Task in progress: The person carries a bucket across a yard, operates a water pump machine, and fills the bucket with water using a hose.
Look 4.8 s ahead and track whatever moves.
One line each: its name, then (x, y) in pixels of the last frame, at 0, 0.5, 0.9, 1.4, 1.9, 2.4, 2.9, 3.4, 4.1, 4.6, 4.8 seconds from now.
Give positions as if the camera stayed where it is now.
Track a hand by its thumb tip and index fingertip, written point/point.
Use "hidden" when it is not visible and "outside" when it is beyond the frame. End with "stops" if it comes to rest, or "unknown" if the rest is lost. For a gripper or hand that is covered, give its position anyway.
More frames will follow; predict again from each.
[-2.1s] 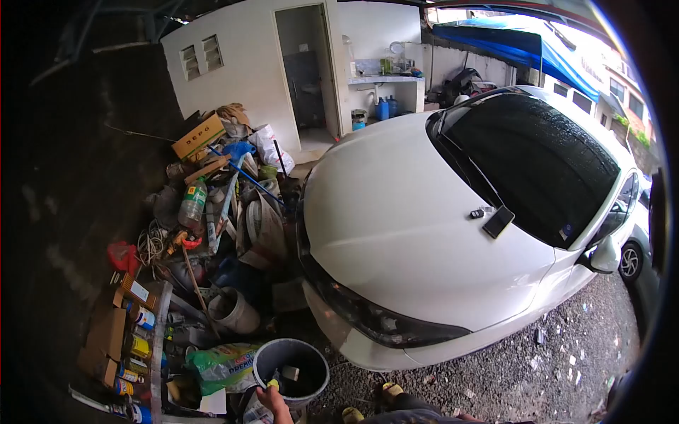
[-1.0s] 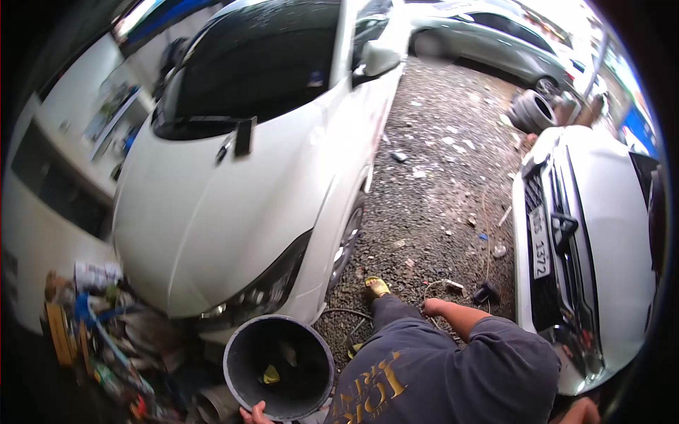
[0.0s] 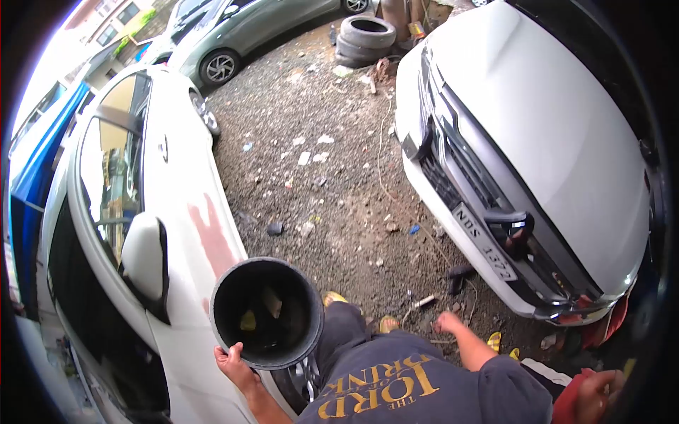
dark plastic bucket: (266, 313) (273, 132) (281, 94) (299, 87) (353, 32) (393, 24) (415, 11) hidden hidden (479, 6) (486, 4)
left hand: (240, 347)/(231, 348) (247, 140)/(242, 143) (267, 98)/(266, 100) (301, 85)/(300, 89) (345, 32)/(344, 34) (385, 23)/(385, 25) (420, 11)/(419, 14) (446, 7)/(445, 10) (466, 7)/(464, 9) (473, 2)/(472, 3) (481, 1)/(480, 2)
right hand: (438, 323)/(439, 326) (400, 230)/(398, 238) (387, 138)/(387, 145) (377, 34)/(377, 37) (412, 21)/(412, 24) (448, 3)/(448, 5) (472, 43)/(473, 47) (485, 34)/(485, 35) (503, 14)/(503, 16) (515, 26)/(516, 27) (519, 27)/(519, 28)

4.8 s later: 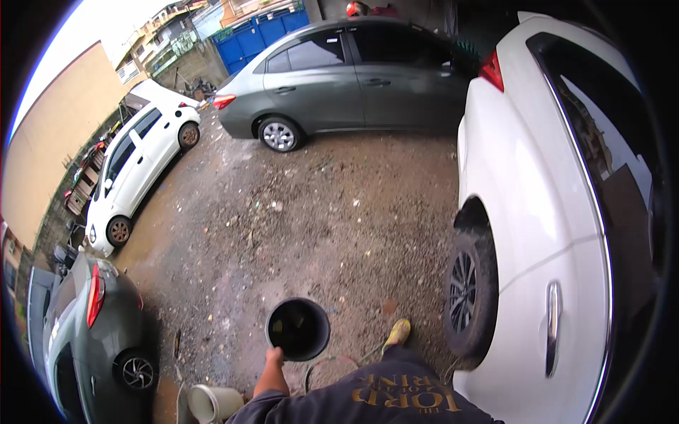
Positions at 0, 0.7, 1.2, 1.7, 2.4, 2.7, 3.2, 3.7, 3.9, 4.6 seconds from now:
dark plastic bucket: (298, 329) (327, 228) (312, 138) (286, 113) (233, 111) (203, 116) (183, 117) (179, 129) (183, 125) (212, 94)
left hand: (280, 350)/(281, 352) (326, 228)/(328, 232) (317, 145)/(318, 149) (289, 115)/(291, 117) (236, 112)/(238, 113) (207, 115)/(207, 118) (184, 119)/(184, 122) (180, 132)/(181, 135) (185, 127)/(186, 129) (210, 96)/(211, 98)
right hand: (444, 406)/(444, 407) (439, 215)/(440, 218) (421, 145)/(424, 146) (336, 96)/(335, 96) (280, 110)/(282, 109) (230, 119)/(231, 120) (206, 124)/(209, 125) (209, 113)/(211, 114) (213, 106)/(215, 107) (229, 103)/(230, 104)

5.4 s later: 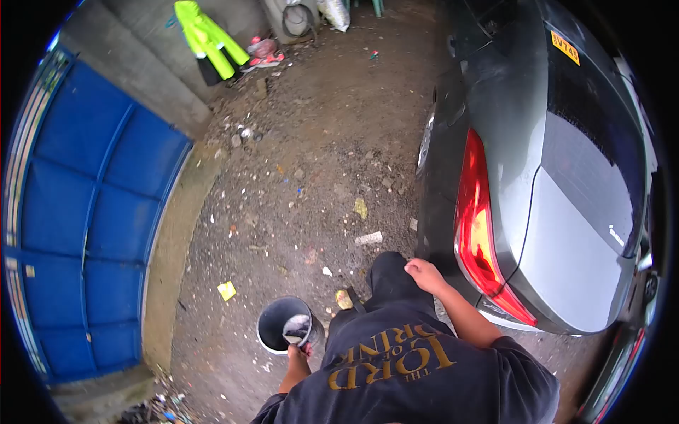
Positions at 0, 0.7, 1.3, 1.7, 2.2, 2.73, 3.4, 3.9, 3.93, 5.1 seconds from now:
dark plastic bucket: (289, 326) (276, 145) (314, 43) (329, 15) (332, 20) (326, 27) stops
left hand: (296, 341)/(301, 339) (276, 147)/(281, 148) (313, 39)/(316, 43) (329, 9)/(332, 13) (333, 16)/(336, 18) (334, 11)/(334, 13) outside outside stops
right hand: (408, 268)/(410, 268) (370, 46)/(371, 50) (413, 62)/(416, 67) (418, 22)/(421, 25) (399, 0)/(400, 2) outside outside outside outside outside

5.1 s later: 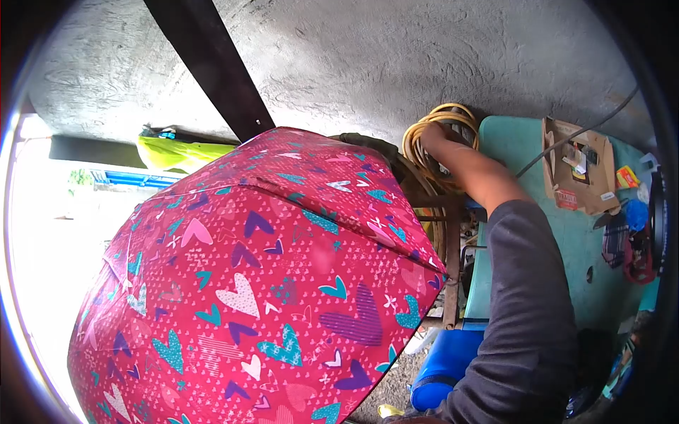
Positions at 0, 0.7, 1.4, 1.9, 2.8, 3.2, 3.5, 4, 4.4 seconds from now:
yellow water hose: (416, 143) (416, 148) (354, 340) (358, 365) (382, 404) (384, 382) (382, 376) (364, 359) (367, 371)
left hand: (348, 322)/(342, 320) (345, 327)/(342, 325) (343, 313)/(341, 311) (333, 368)/(324, 352) (330, 361)/(339, 358) (332, 344)/(335, 339) (301, 382)/(303, 377) (337, 420)/(339, 418) (339, 423)/(340, 421)
right hand: (429, 144)/(429, 140) (430, 138)/(432, 133) (486, 179)/(471, 166) outside outside/(333, 415) (337, 403)/(337, 392) (340, 375)/(340, 365) (332, 384)/(332, 377) (328, 387)/(328, 381)

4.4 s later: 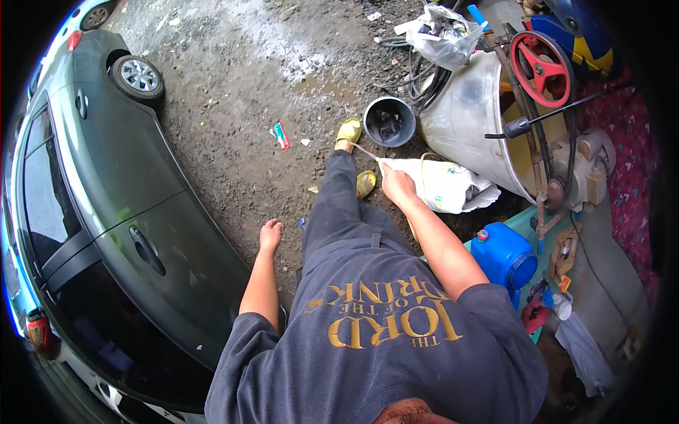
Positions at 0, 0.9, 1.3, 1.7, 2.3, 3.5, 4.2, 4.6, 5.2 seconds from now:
yellow water hose: (418, 191) (410, 209) (430, 215) (430, 210) (429, 214) (369, 142) (362, 149) (362, 150) (361, 140)
left hand: (280, 224)/(277, 220) (279, 220)/(276, 217) (277, 227)/(273, 225) (284, 236)/(281, 233) (263, 218)/(262, 214) (226, 221)/(227, 220) (223, 205)/(223, 202) (230, 215)/(230, 213) (225, 209)/(226, 206)
right hand: (388, 175)/(384, 165) (396, 169)/(393, 159) (435, 170)/(433, 160) (439, 171)/(438, 160) (434, 169)/(434, 158) (368, 148)/(368, 139) (364, 154)/(363, 149) (364, 156)/(363, 150) (359, 145)/(359, 135)

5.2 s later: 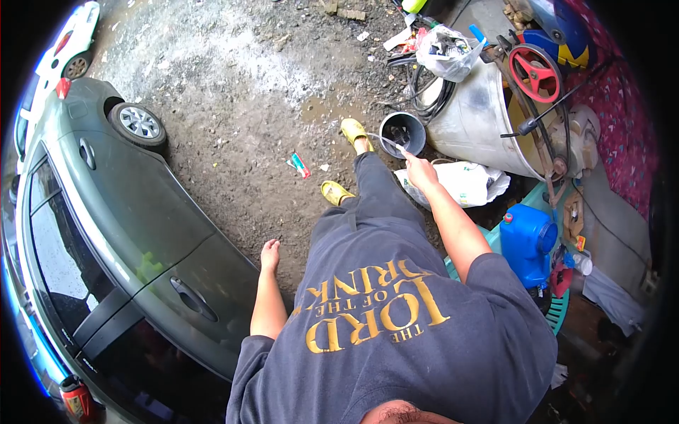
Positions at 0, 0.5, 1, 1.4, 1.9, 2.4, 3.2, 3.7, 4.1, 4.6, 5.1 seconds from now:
yellow water hose: (410, 158) (432, 206) (445, 210) (445, 201) (451, 198) (472, 193) (480, 211) (473, 218) (467, 209) (468, 204) (466, 201)
left hand: (278, 242)/(276, 240) (281, 254)/(280, 252) (284, 240)/(283, 237) (301, 247)/(298, 245) (298, 199)/(294, 197) (352, 249)/(349, 247) (352, 252)/(347, 249) (337, 250)/(334, 247) (332, 247)/(331, 246) (347, 240)/(344, 239) (351, 249)/(347, 247)
right hand: (410, 162)/(406, 154) (425, 166)/(423, 157) (451, 170)/(451, 162) (450, 164)/(448, 157) (459, 165)/(455, 154) (475, 160)/(469, 154) (486, 179)/(481, 168) (478, 189)/(475, 178) (471, 185)/(464, 176) (474, 186)/(467, 175) (470, 181)/(463, 171)

